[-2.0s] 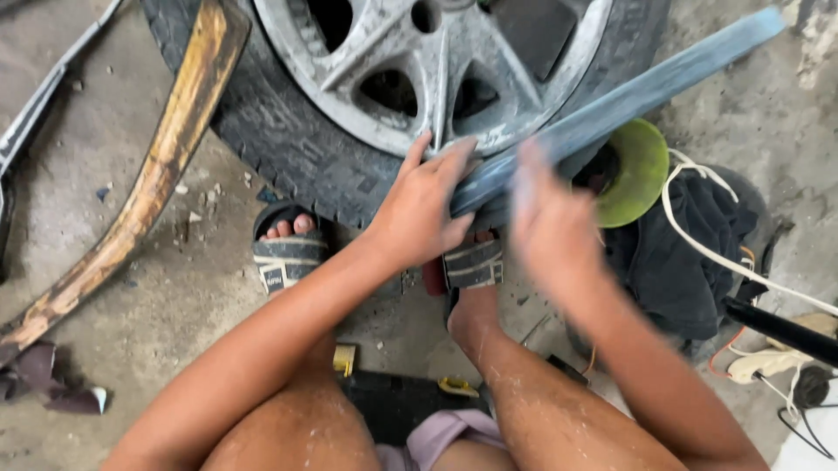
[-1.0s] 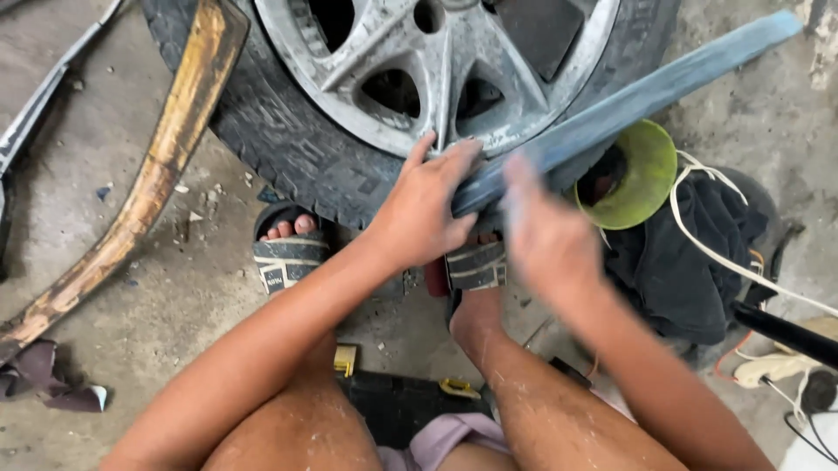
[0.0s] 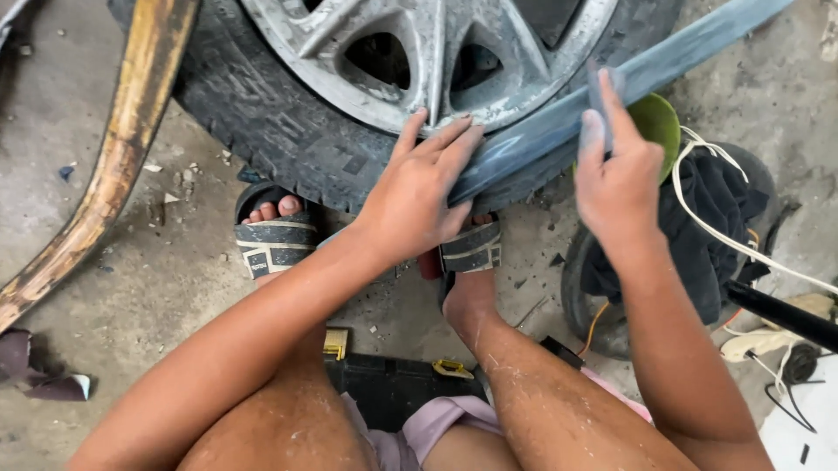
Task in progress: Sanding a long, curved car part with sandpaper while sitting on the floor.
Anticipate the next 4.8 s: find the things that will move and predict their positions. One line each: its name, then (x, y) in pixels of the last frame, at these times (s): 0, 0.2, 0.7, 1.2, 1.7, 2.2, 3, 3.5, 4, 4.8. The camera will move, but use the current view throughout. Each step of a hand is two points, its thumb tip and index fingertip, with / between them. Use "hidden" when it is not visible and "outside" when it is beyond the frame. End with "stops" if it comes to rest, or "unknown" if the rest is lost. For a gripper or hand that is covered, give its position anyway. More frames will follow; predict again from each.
long curved blue-gray car trim: (559, 122) (559, 118) (559, 116) (567, 108) (558, 115) (561, 121) (557, 116) (557, 113) (550, 136) (547, 143)
folded piece of sandpaper: (602, 102) (539, 168) (522, 135) (510, 176) (541, 209) (602, 116) (528, 147) (537, 164) (592, 132) (629, 99)
left hand: (458, 203)/(477, 127) (458, 202)/(477, 123) (457, 201)/(471, 122) (460, 199)/(471, 114) (462, 198)/(471, 116) (460, 202)/(476, 118) (460, 202)/(468, 118) (461, 197)/(484, 134) (468, 203)/(482, 144) (406, 219)/(435, 169)
right hand: (589, 125)/(602, 80) (528, 190)/(542, 141) (501, 169)/(508, 127) (498, 199)/(498, 154) (541, 226)/(534, 187) (593, 149)/(601, 105) (543, 158)/(544, 118) (542, 169)/(543, 131) (573, 147)/(580, 103) (608, 127)/(630, 84)

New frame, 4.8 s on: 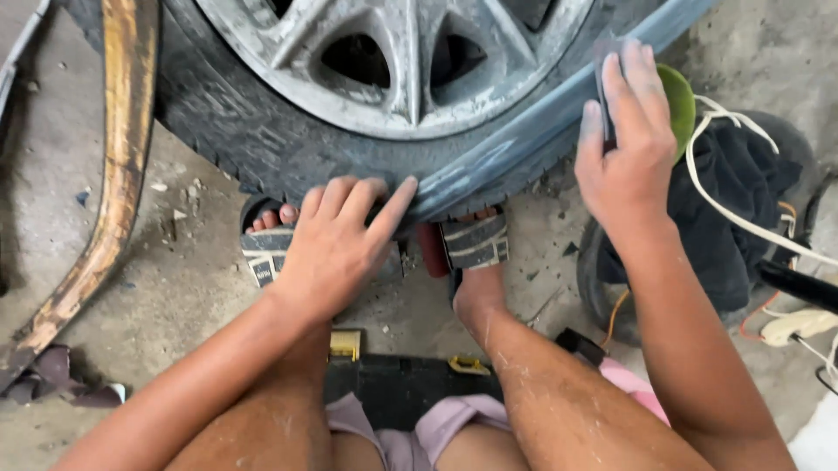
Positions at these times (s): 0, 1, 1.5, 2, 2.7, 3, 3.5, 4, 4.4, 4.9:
long curved blue-gray car trim: (521, 135) (523, 127) (524, 125) (527, 130) (527, 120) (529, 108) (529, 120) (516, 116) (516, 123) (518, 126)
folded piece of sandpaper: (609, 79) (566, 123) (556, 131) (559, 135) (563, 137) (548, 140) (603, 125) (537, 166) (567, 141) (583, 136)
left hand: (387, 226)/(409, 173) (410, 209)/(435, 134) (438, 190)/(446, 123) (459, 206)/(457, 146) (453, 200)/(465, 139) (443, 197)/(459, 131) (449, 198)/(463, 142) stops
right hand: (590, 110)/(606, 63) (538, 160)/(565, 101) (538, 150)/(542, 103) (539, 143)/(539, 102) (544, 141)/(550, 105) (545, 134)/(549, 104) (570, 121)/(560, 102) (526, 157)/(521, 138) (546, 142)/(542, 127) (559, 129)/(556, 112)

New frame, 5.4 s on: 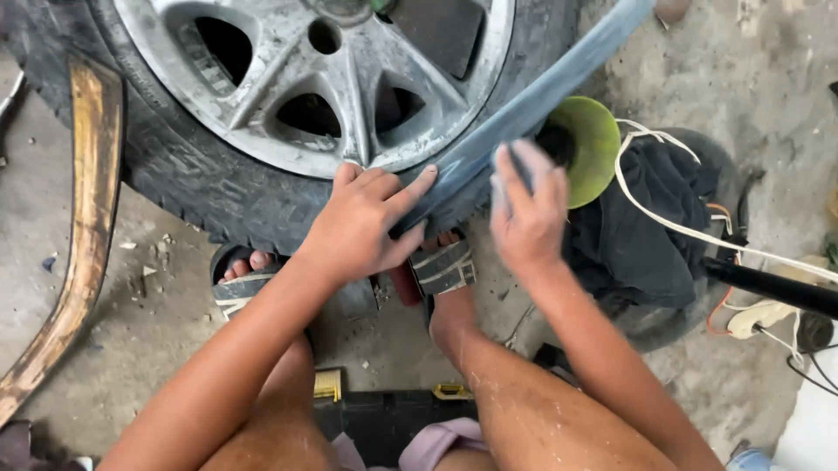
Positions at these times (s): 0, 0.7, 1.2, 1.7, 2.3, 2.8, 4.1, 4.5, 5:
folded piece of sandpaper: (516, 170) (522, 153) (543, 137) (529, 147) (542, 139) (501, 164) (546, 132) (504, 165) (527, 145)
right hand: (496, 170)/(498, 144) (498, 165)/(501, 141) (519, 156)/(522, 126) (503, 162)/(503, 143) (512, 146)/(524, 162) (491, 173)/(493, 156) (520, 138)/(528, 154) (498, 163)/(506, 157) (507, 167)/(508, 134)

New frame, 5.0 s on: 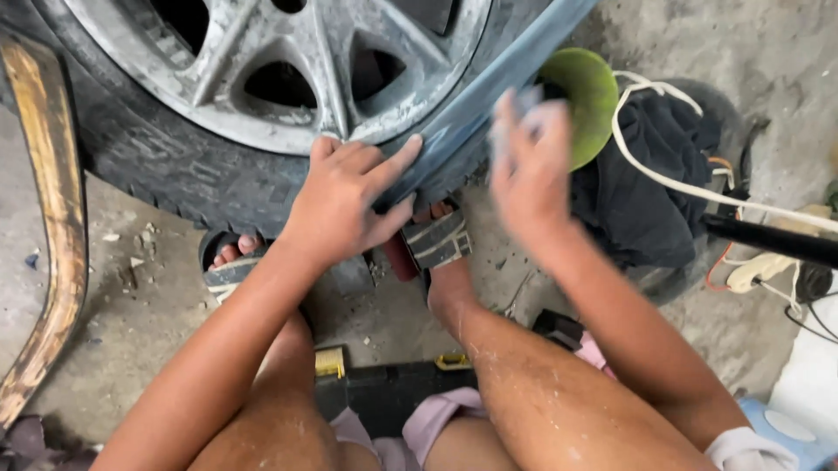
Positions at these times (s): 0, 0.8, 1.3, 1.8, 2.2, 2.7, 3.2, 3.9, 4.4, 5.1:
folded piece of sandpaper: (521, 111) (539, 92) (468, 161) (501, 120) (463, 165) (490, 131) (509, 111) (548, 102) (531, 136) (474, 109)
left hand: (405, 201)/(418, 140) (409, 203)/(423, 144) (410, 202)/(423, 146) (407, 203)/(420, 141) (410, 200)/(420, 144) (410, 201)/(419, 147) (409, 203)/(418, 148) (407, 203)/(416, 143) (394, 183)/(397, 131) (382, 165)/(390, 129)
right hand: (501, 137)/(500, 101) (515, 115)/(527, 116) (465, 160)/(455, 134) (487, 147)/(480, 110) (452, 170)/(456, 159) (477, 152)/(470, 118) (478, 132)/(477, 133) (532, 104)/(528, 74) (514, 142)/(518, 104) (437, 151)/(457, 87)

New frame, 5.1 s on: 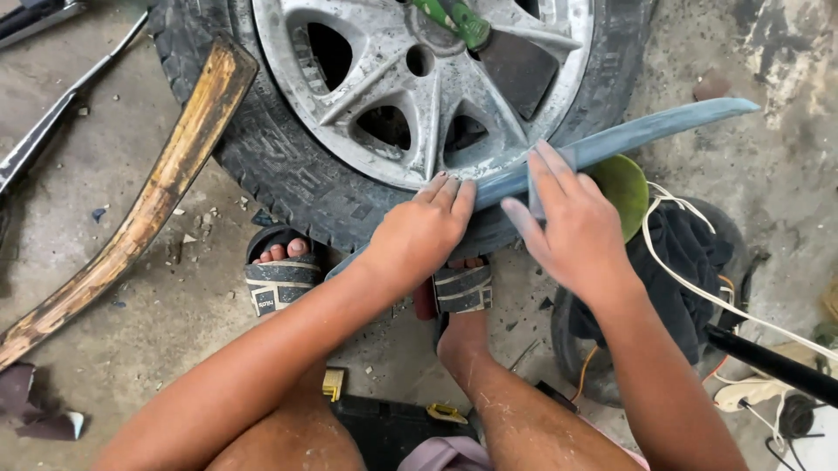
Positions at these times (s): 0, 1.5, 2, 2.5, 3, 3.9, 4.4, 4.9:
folded piece of sandpaper: (547, 181) (547, 179) (548, 174) (541, 193) (526, 201) (537, 194) (535, 201) (518, 200)
right hand: (507, 206)/(536, 159) (526, 195)/(514, 166) (532, 186)/(514, 162) (529, 202)/(516, 166) (517, 209)/(514, 174) (527, 200)/(529, 173) (528, 205)/(531, 177) (521, 217)/(521, 188)

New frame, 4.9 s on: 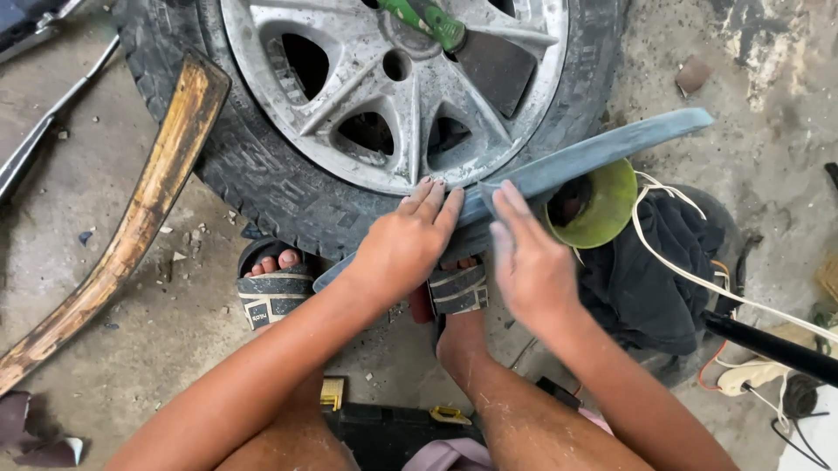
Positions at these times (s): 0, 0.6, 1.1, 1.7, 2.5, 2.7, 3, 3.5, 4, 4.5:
long curved blue-gray car trim: (511, 187) (509, 188) (509, 190) (513, 183) (513, 188) (509, 192) (507, 192) (503, 192) (502, 192) (495, 196)
folded piece of sandpaper: (498, 203) (524, 200) (498, 210) (509, 204) (507, 213) (521, 206) (518, 205) (560, 173) (629, 161) (499, 222)
right hand: (501, 219)/(500, 190) (514, 202)/(508, 177) (503, 217)/(501, 187) (510, 218)/(505, 187) (507, 220)/(506, 190) (517, 208)/(517, 179) (518, 213)/(516, 179) (560, 191)/(549, 161) (620, 171)/(624, 146) (503, 240)/(499, 208)

